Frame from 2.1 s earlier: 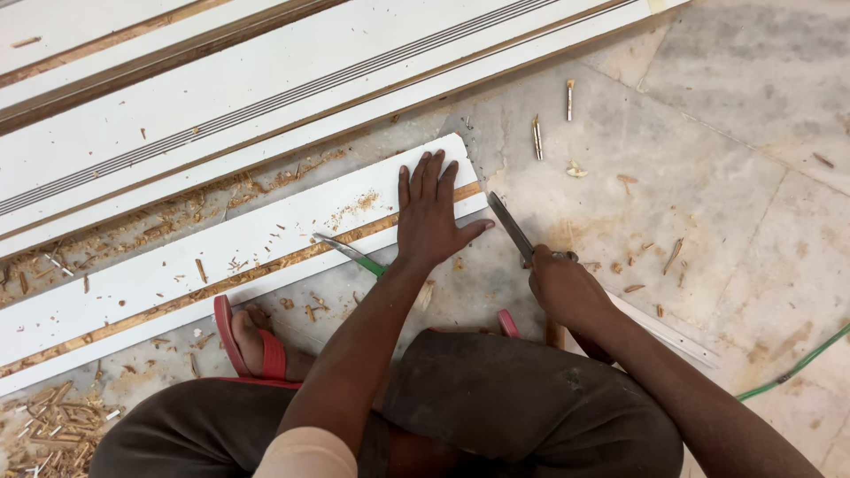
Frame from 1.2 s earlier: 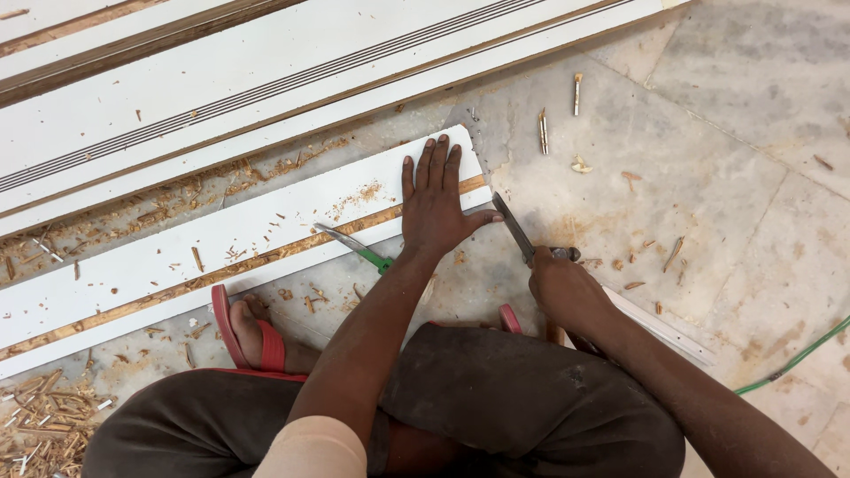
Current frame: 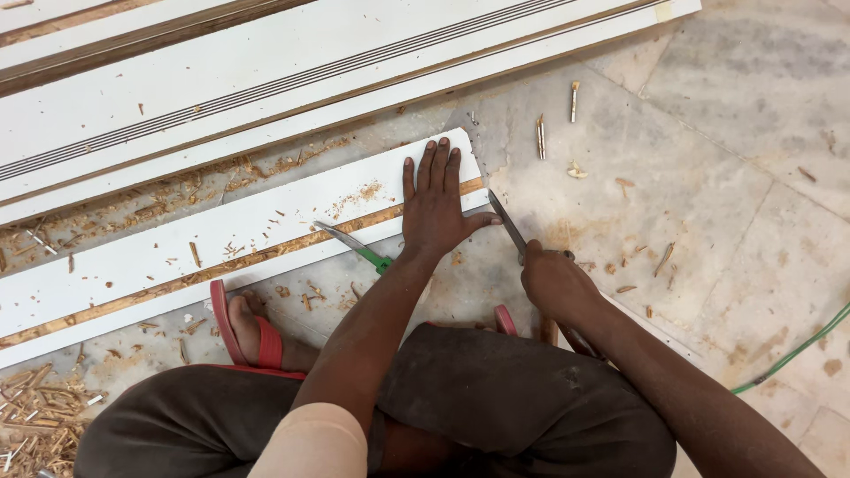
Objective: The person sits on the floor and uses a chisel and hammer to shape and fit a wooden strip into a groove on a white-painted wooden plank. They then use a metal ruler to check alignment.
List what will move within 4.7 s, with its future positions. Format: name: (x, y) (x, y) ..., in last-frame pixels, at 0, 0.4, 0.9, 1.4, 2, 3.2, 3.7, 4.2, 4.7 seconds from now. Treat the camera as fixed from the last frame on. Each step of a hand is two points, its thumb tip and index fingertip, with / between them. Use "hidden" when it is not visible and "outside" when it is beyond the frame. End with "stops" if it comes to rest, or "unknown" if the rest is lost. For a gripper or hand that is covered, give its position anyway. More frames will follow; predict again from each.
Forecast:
left hand: (501, 224)/(451, 149) (502, 222)/(452, 150) (500, 220)/(449, 150) (492, 211)/(451, 148) (502, 206)/(469, 150) (498, 207)/(460, 148) (495, 207)/(455, 147) (493, 205)/(454, 147) (498, 210)/(456, 147)
right hand: (534, 269)/(536, 262) (529, 260)/(535, 259) (528, 260)/(534, 257) (528, 253)/(536, 253) (550, 259)/(553, 259) (550, 268)/(547, 269) (542, 268)/(540, 266) (533, 258)/(534, 260) (541, 261)/(537, 265)

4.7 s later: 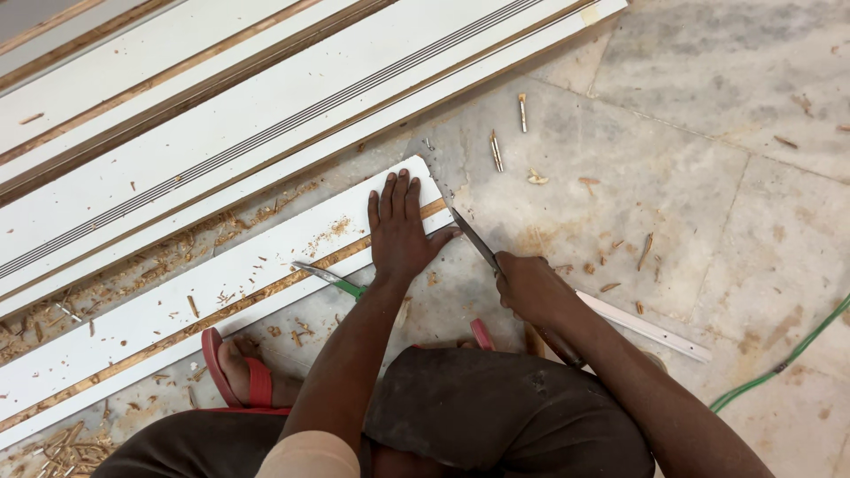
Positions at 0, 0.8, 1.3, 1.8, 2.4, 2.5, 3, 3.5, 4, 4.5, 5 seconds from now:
wide chisel with dark wooden handle: (507, 281) (511, 284) (511, 285) (511, 283) (512, 284) (511, 282) (507, 280) (512, 282) (504, 271) (499, 263) (494, 261)
right hand: (502, 276)/(502, 280) (505, 279)/(506, 276) (503, 275)/(500, 279) (504, 275)/(503, 284) (501, 276)/(505, 279) (505, 276)/(506, 276) (499, 269)/(503, 272) (505, 274)/(507, 277) (495, 263)/(494, 262) (491, 257)/(492, 258) (490, 262)/(487, 257)

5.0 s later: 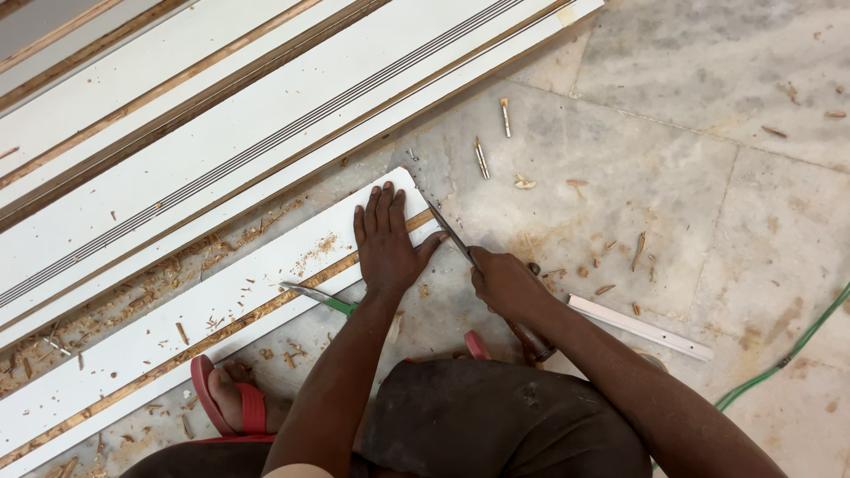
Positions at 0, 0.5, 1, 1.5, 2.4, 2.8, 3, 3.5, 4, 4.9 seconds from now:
wide chisel with dark wooden handle: (479, 270) (480, 276) (481, 273) (482, 271) (485, 274) (481, 266) (479, 268) (485, 272) (479, 263) (462, 241)
right hand: (475, 272)/(473, 266) (472, 272)/(466, 259) (473, 272)/(467, 253) (471, 264)/(473, 264) (475, 268)/(467, 253) (471, 263)/(472, 265) (475, 260)/(474, 266) (474, 266)/(468, 258) (467, 256)/(469, 256) (453, 236)/(449, 226)

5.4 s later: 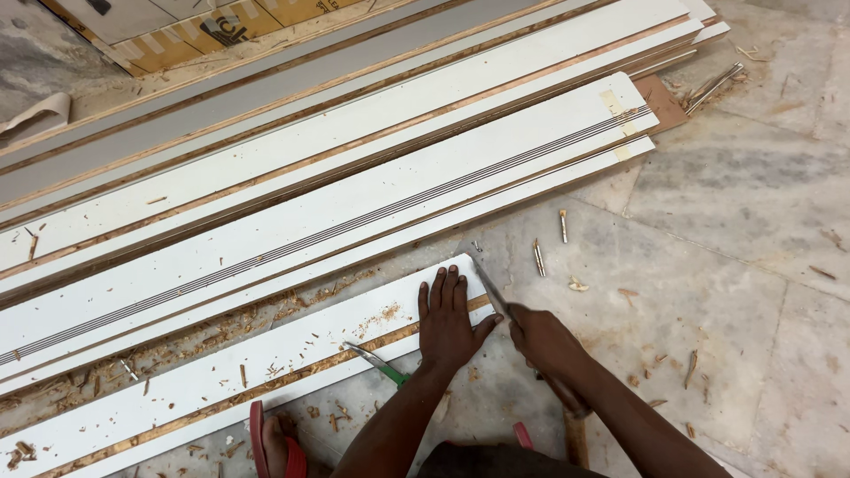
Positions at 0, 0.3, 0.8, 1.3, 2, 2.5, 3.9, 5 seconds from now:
wide chisel with dark wooden handle: (522, 333) (519, 315) (550, 325) (515, 350) (617, 349) (651, 377) outside outside
green-handled narrow chisel with white taped end: (390, 372) (390, 372) (390, 372) (405, 408) (394, 420) (388, 422) outside outside
left hand: (498, 317)/(459, 279) (496, 315)/(458, 278) (472, 369)/(455, 327) (407, 386)/(409, 379) (396, 389)/(406, 383) (382, 389)/(399, 381) outside outside
right hand: (511, 324)/(508, 320) (509, 310)/(510, 312) (542, 314)/(540, 312) (517, 336)/(522, 332) (620, 350)/(625, 342) (666, 358)/(660, 354) outside outside

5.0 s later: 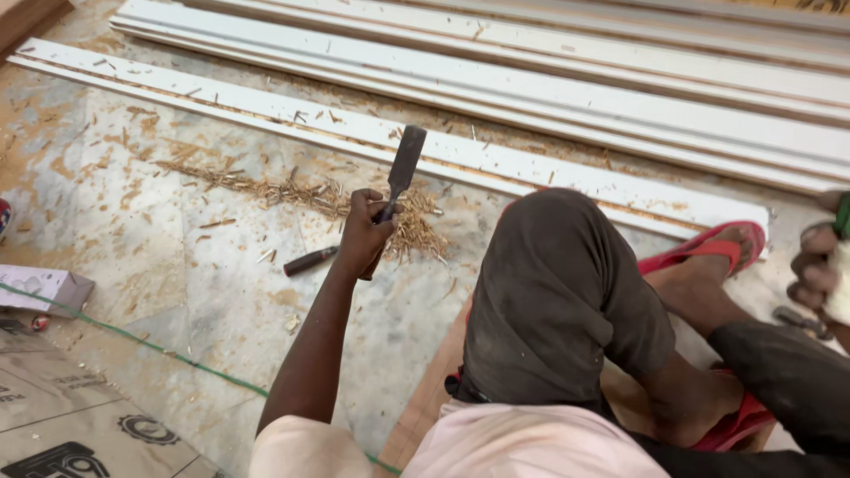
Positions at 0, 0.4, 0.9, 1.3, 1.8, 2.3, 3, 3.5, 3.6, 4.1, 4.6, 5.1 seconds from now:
wide chisel with dark wooden handle: (390, 203) (401, 251) (417, 246) (431, 243) (449, 238) hidden hidden hidden hidden hidden hidden hidden
green-handled narrow chisel with white taped end: (841, 223) (757, 210) (653, 255) (664, 257) (740, 257) (663, 259) (641, 229) (640, 235) (636, 233) (650, 236) (721, 248) (755, 255)
narrow white plank with a groove: (372, 138) (372, 138) (372, 138) (372, 138) (565, 200) (623, 202) (612, 207) (620, 211) (619, 210) (620, 212) (622, 237) (626, 256)
left hand: (395, 223)/(380, 199) (387, 273)/(384, 258) (517, 212)/(534, 163) (535, 217)/(561, 173) (617, 245)/(641, 199) (652, 235)/(662, 222) (624, 230)/(648, 228) (617, 234)/(645, 231) (611, 231)/(639, 227) (631, 239)/(659, 234) (696, 250)/(720, 246) (729, 257)/(756, 252)
right hand: (780, 247)/(758, 233) (737, 209)/(732, 207) (639, 256)/(636, 256) (650, 260)/(652, 256) (743, 264)/(736, 262) (651, 249)/(644, 258) (745, 306)/(777, 313) (731, 289)/(792, 299) (730, 289)/(802, 303) (728, 292)/(796, 305) (727, 290)/(794, 304) (728, 284)/(791, 299)

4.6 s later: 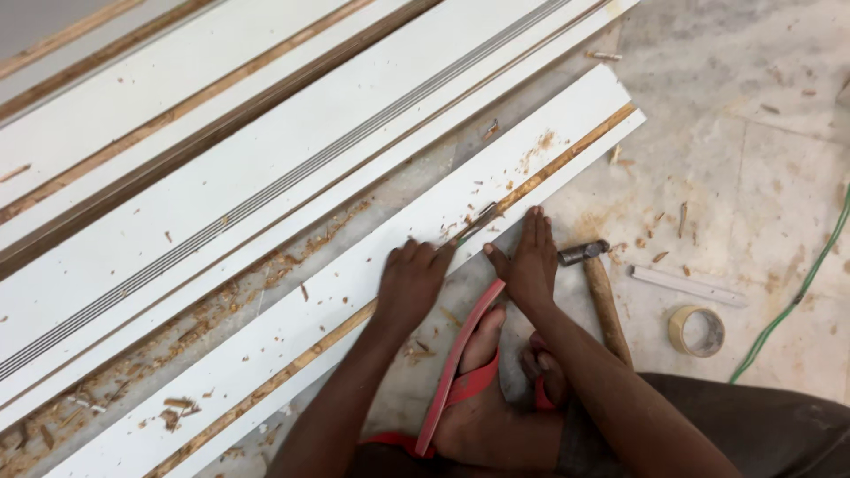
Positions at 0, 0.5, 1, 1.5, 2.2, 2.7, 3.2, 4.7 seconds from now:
green-handled narrow chisel with white taped end: (450, 244) (479, 217) (470, 218) (445, 239) (409, 265) (412, 261) (413, 264) (340, 350)
narrow white plank with a groove: (359, 285) (379, 264) (341, 280) stops
left hand: (434, 268)/(447, 244) (463, 240)/(478, 214) (449, 238)/(468, 212) (422, 263)/(439, 238) (399, 285)/(412, 264) (407, 278)/(417, 260) (321, 297)/(300, 269) (243, 373)/(231, 346)
right hand: (485, 248)/(536, 210) (482, 247)/(532, 211) (481, 248)/(524, 212) (476, 253)/(522, 215) (468, 257)/(513, 215) (470, 258)/(513, 213) (385, 326)/(364, 297) (280, 415)/(283, 404)

